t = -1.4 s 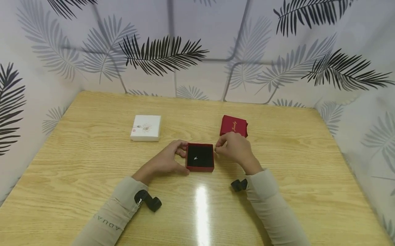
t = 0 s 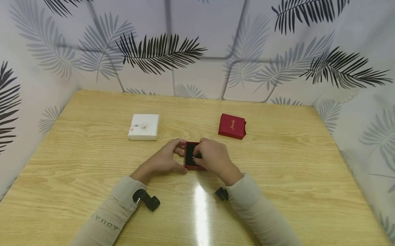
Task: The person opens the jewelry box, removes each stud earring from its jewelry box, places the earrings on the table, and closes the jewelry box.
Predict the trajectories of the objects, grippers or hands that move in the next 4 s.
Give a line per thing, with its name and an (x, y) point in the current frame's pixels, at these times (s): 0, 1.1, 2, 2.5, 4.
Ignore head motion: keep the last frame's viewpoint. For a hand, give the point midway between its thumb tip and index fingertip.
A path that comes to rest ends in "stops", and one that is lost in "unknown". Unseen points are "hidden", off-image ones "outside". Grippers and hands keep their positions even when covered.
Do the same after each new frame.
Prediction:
small stud earring: (193, 158) (193, 157) (223, 138) (223, 148) (227, 150)
right hand: (195, 157) (196, 156) (224, 138) (224, 145) (226, 146)

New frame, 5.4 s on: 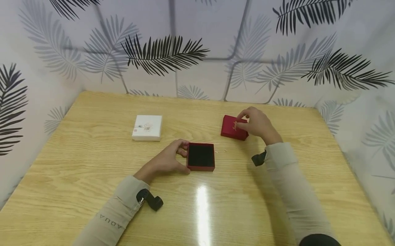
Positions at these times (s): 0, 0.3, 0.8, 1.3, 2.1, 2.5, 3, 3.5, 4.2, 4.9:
red jewelry box base with black insert: (201, 156) (201, 156) (201, 156) (201, 156) (201, 156) (201, 156) (201, 156) (201, 157) (199, 160) (199, 166)
red jewelry box lid with gold lettering: (235, 128) (235, 128) (233, 126) (233, 125) (232, 126) (232, 126) (227, 128) (220, 135) (210, 144) (200, 149)
right hand: (235, 123) (233, 122) (228, 124) (227, 125) (227, 125) (227, 126) (222, 128) (215, 134) (206, 142) (198, 148)

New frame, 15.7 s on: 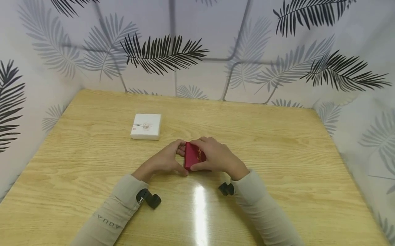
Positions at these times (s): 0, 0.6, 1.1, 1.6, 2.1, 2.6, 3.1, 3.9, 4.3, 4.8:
red jewelry box lid with gold lettering: (196, 156) (196, 155) (196, 156) (197, 156) (198, 154) (201, 151) (204, 148) (203, 148) (202, 148) (205, 144)
left hand: (191, 156) (191, 156) (191, 156) (191, 155) (191, 155) (191, 155) (189, 151) (177, 138) (164, 127) (155, 124)
right hand: (192, 153) (192, 153) (194, 154) (195, 154) (196, 153) (199, 150) (201, 147) (200, 147) (200, 146) (203, 143)

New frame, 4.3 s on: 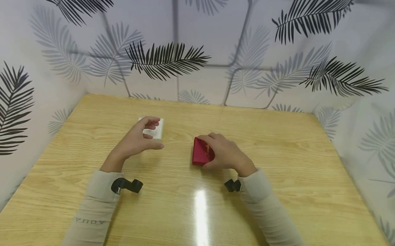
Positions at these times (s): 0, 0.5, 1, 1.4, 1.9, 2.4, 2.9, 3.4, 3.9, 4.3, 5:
red jewelry box lid with gold lettering: (203, 151) (206, 147) (210, 141) (212, 137) (216, 134) (219, 134) (221, 133) (222, 134) (221, 135) stops
left hand: (166, 131) (158, 127) (153, 127) (149, 127) (145, 128) (145, 130) (146, 129) (148, 128) stops
right hand: (201, 150) (204, 146) (207, 140) (209, 137) (213, 133) (215, 133) (218, 132) (219, 133) (217, 134) (216, 133) (210, 136)

